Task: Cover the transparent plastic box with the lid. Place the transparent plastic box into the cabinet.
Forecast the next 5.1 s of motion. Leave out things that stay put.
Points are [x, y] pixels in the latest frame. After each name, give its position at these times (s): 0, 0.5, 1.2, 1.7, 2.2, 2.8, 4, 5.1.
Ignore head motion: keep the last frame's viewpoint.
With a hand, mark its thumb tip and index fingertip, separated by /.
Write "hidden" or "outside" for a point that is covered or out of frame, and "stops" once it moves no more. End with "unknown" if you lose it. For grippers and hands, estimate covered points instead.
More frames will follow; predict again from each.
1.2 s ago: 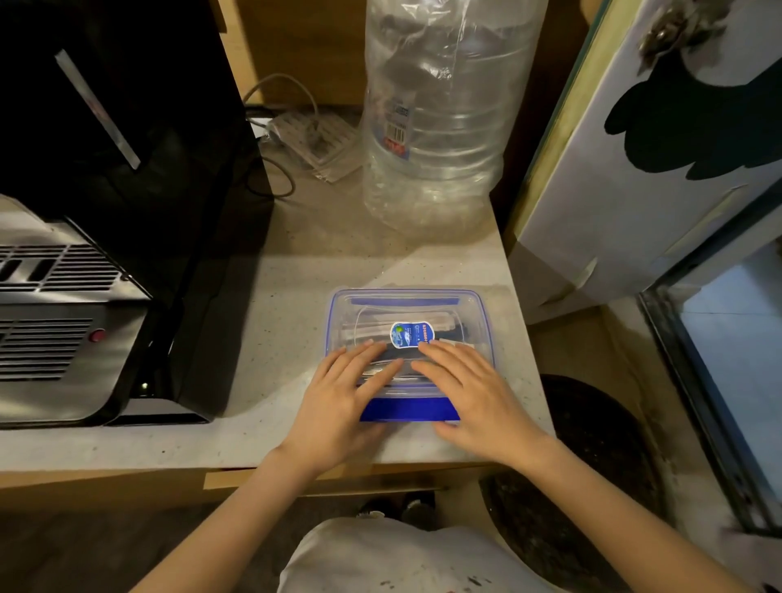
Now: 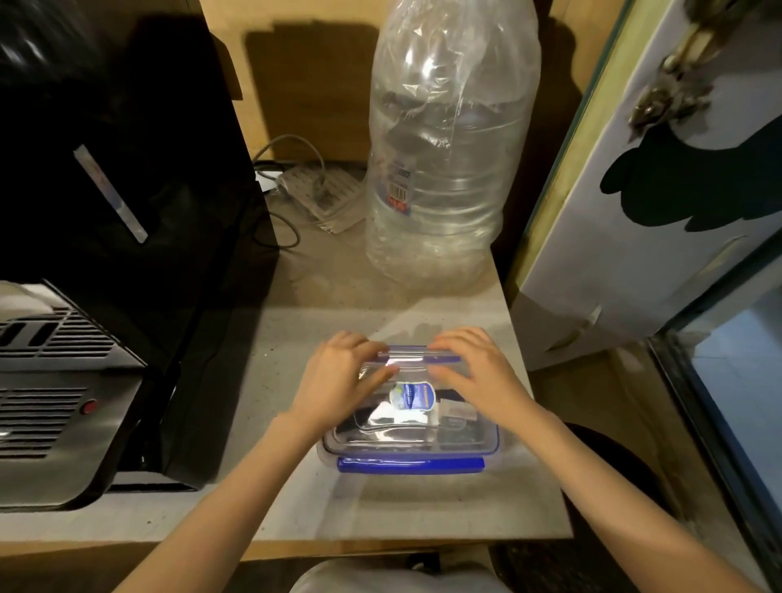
transparent plastic box with blue-clipped lid: [411, 412] [411, 412] [411, 411] [417, 366] [421, 349] outside hidden hidden
left hand: [398, 366]/[387, 351] [409, 355]/[380, 340] [406, 350]/[381, 347] [380, 405]/[333, 326] [409, 430]/[367, 317] [406, 34]/outside unknown
right hand: [429, 367]/[427, 345] [412, 356]/[424, 338] [414, 350]/[413, 340] [458, 340]/[474, 341] [462, 341]/[474, 338] outside unknown

